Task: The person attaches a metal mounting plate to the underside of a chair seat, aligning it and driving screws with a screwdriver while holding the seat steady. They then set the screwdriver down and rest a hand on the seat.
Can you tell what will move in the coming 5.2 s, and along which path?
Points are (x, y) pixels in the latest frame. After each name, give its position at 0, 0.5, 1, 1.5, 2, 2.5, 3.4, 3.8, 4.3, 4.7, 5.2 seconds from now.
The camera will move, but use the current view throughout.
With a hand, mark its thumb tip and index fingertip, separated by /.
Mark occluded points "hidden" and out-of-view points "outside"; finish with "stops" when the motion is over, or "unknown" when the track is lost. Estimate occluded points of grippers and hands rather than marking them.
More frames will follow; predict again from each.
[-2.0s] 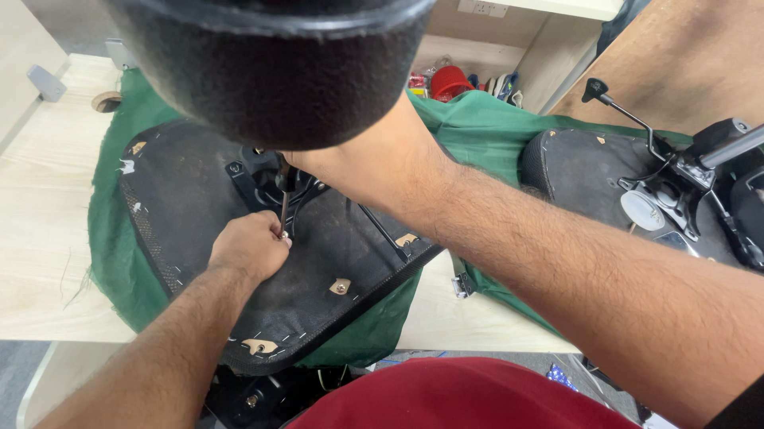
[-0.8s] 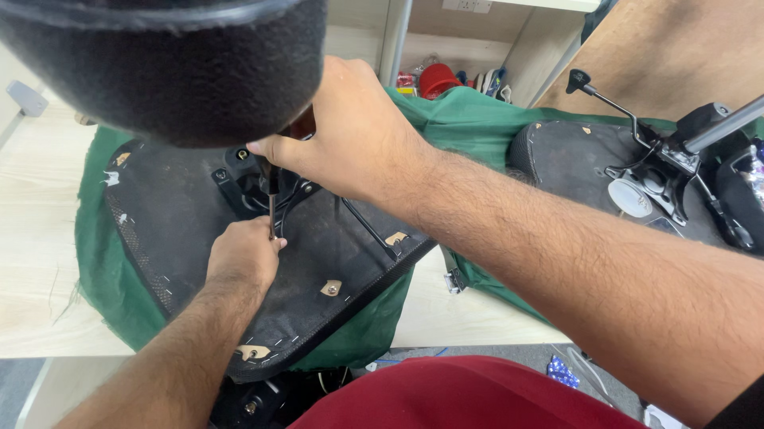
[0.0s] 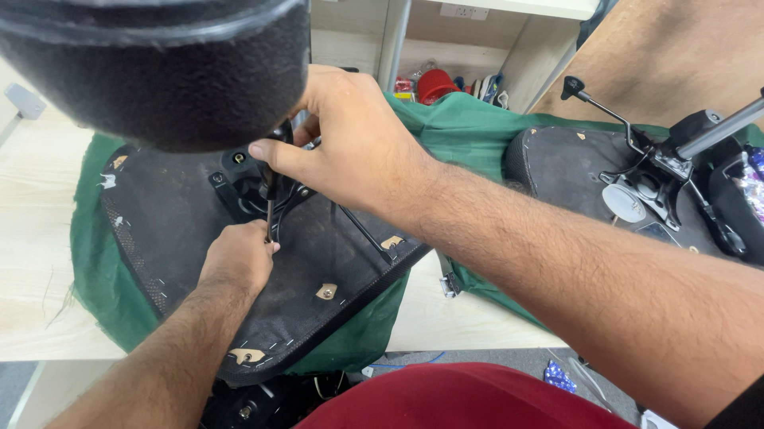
left hand: (277, 241)/(268, 248) (274, 244)/(267, 242) (273, 241)/(264, 246) (272, 241)/(268, 244) (276, 240)/(268, 244) (272, 239)/(269, 242) (276, 244)/(268, 239) (274, 244)/(269, 237) (275, 240)/(271, 237) (280, 241)/(262, 235) (269, 239)/(263, 233)
right hand: (253, 150)/(264, 122) (269, 149)/(274, 124) (265, 152)/(263, 116) (254, 152)/(265, 123) (269, 144)/(262, 102) (270, 150)/(269, 123) (273, 146)/(286, 110) (271, 155)/(284, 130) (271, 153)/(296, 130) (283, 153)/(303, 125) (294, 150)/(304, 126)

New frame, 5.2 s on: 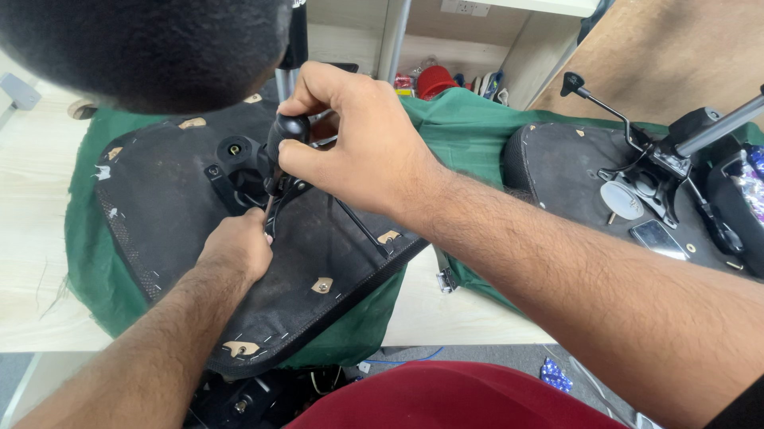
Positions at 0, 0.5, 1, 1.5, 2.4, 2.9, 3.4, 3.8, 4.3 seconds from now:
black-handled screwdriver: (275, 186) (269, 188) (276, 189) (281, 192) (328, 205) (357, 251) (399, 266) (406, 274) (407, 276)
right hand: (289, 143)/(300, 119) (281, 157)/(283, 127) (285, 153)/(286, 124) (294, 161)/(300, 137) (358, 198)/(352, 161) (418, 275)/(404, 258) (443, 288)/(437, 274) (451, 307)/(450, 299) (450, 309)/(454, 300)

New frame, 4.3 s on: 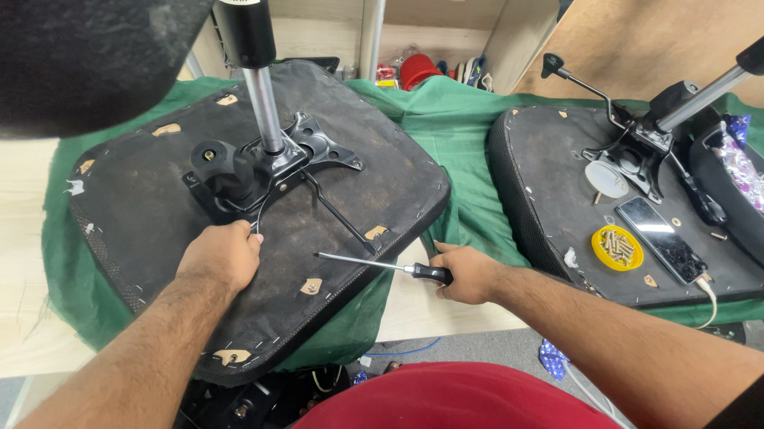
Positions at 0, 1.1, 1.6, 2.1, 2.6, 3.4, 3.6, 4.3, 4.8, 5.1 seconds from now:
black-handled screwdriver: (398, 268) (421, 239) (445, 225) (434, 238) (430, 187) (391, 184) (449, 152) (452, 177) (430, 193) (454, 182)
small silver screw: hidden (215, 257) (213, 264) (248, 269) hidden hidden hidden (433, 233) (418, 247) hidden
left hand: (257, 236)/(244, 243) (205, 254)/(220, 257) (204, 264)/(219, 267) (236, 265)/(250, 267) (367, 222)/(371, 238) (399, 236)/(404, 258) (381, 232)/(377, 247) (301, 308)/(282, 274) (302, 317)/(304, 281) (304, 319)/(304, 280)
right hand: (442, 298)/(445, 289) (451, 274)/(441, 261) (465, 262)/(458, 248) (471, 264)/(464, 255) (443, 239)/(435, 215) (414, 245)/(416, 241) (445, 218)/(450, 218) (442, 229)/(436, 221) (424, 248)/(415, 236) (440, 230)/(438, 217)

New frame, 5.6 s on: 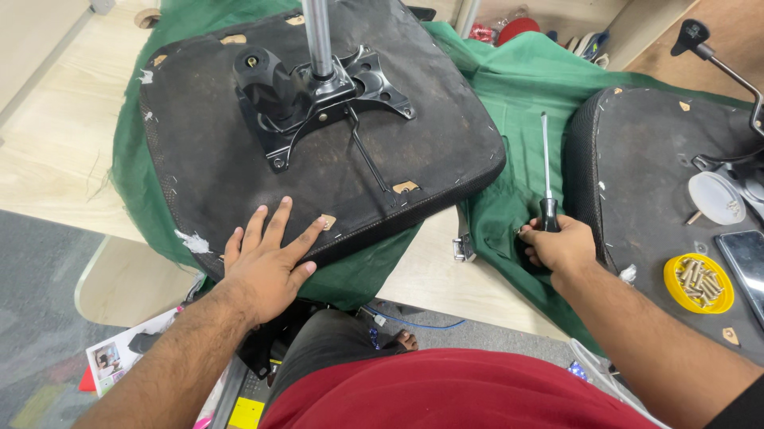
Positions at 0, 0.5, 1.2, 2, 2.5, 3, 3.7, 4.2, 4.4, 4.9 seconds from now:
black-handled screwdriver: (548, 191) (499, 138) (399, 185) (383, 180) (362, 175) (317, 158) (322, 133) (303, 129) (308, 119) (309, 129)
left hand: (312, 265)/(323, 222) (298, 248)/(317, 227) (300, 250)/(317, 226) (301, 254)/(318, 229) (301, 253)/(319, 230) (303, 254)/(317, 227) stops
right hand: (523, 233)/(530, 231) (504, 208)/(506, 183) (424, 188)/(437, 145) (403, 177)/(419, 133) (379, 171)/(381, 130) (293, 172)/(311, 134) (309, 147)/(314, 112) (297, 152)/(296, 122) (298, 131)/(306, 101) (307, 159)/(308, 131)

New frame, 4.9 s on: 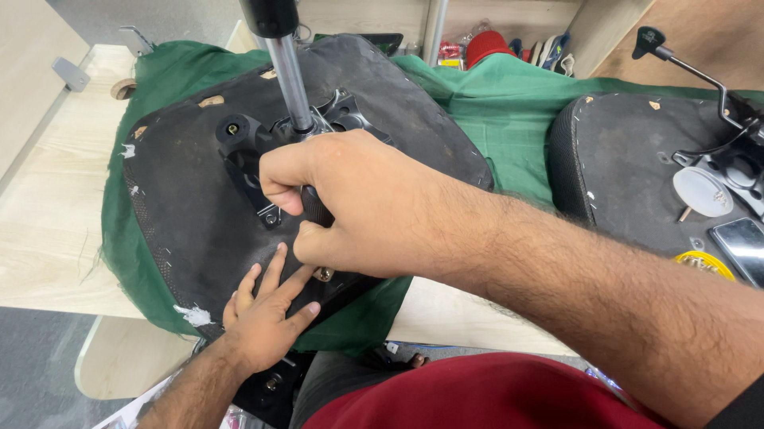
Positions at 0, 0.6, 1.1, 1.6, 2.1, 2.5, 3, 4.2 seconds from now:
black-handled screwdriver: (315, 210) (313, 194) (314, 188) (324, 183) (306, 193) (326, 247) hidden (322, 212)
left hand: (316, 310)/(318, 266) (317, 303)/(320, 275) (322, 299)/(321, 274) (322, 301)/(323, 276) (321, 302)/(322, 276) (319, 301)/(327, 271) (319, 298)/(327, 269) (326, 277)/(325, 269)
right hand: (317, 239)/(315, 212) (310, 206)/(297, 174) (304, 201)/(308, 162) (318, 194)/(319, 168) (294, 194)/(296, 166) (317, 203)/(312, 176) (301, 223)/(302, 208) (318, 211)/(327, 201)

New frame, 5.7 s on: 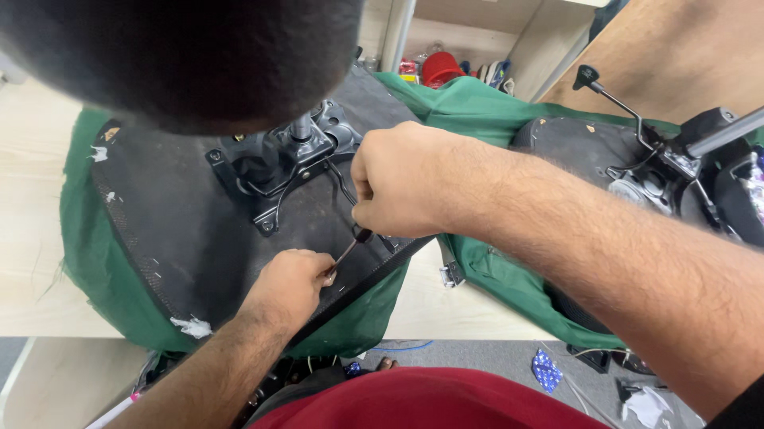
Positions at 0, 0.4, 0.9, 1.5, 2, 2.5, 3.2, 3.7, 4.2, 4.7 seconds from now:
black-handled screwdriver: (362, 234) (346, 234) (323, 245) (347, 219) (349, 226) (335, 236) (341, 234) (338, 228) (340, 222) (340, 220)
left hand: (324, 271)/(329, 272) (320, 276)/(319, 279) (321, 277)/(320, 288) (330, 281)/(326, 267) (325, 285)/(330, 270) (327, 286)/(329, 275) (327, 285)/(324, 274) (328, 284)/(327, 275) (330, 284)/(333, 272) (330, 283)/(333, 273)
right hand: (372, 215)/(382, 211) (366, 233)/(364, 230) (291, 208)/(295, 167) (322, 195)/(350, 139) (320, 232)/(351, 173) (325, 233)/(326, 181) (334, 213)/(320, 165) (332, 212)/(364, 174) (330, 196)/(353, 161) (337, 189)/(356, 166)

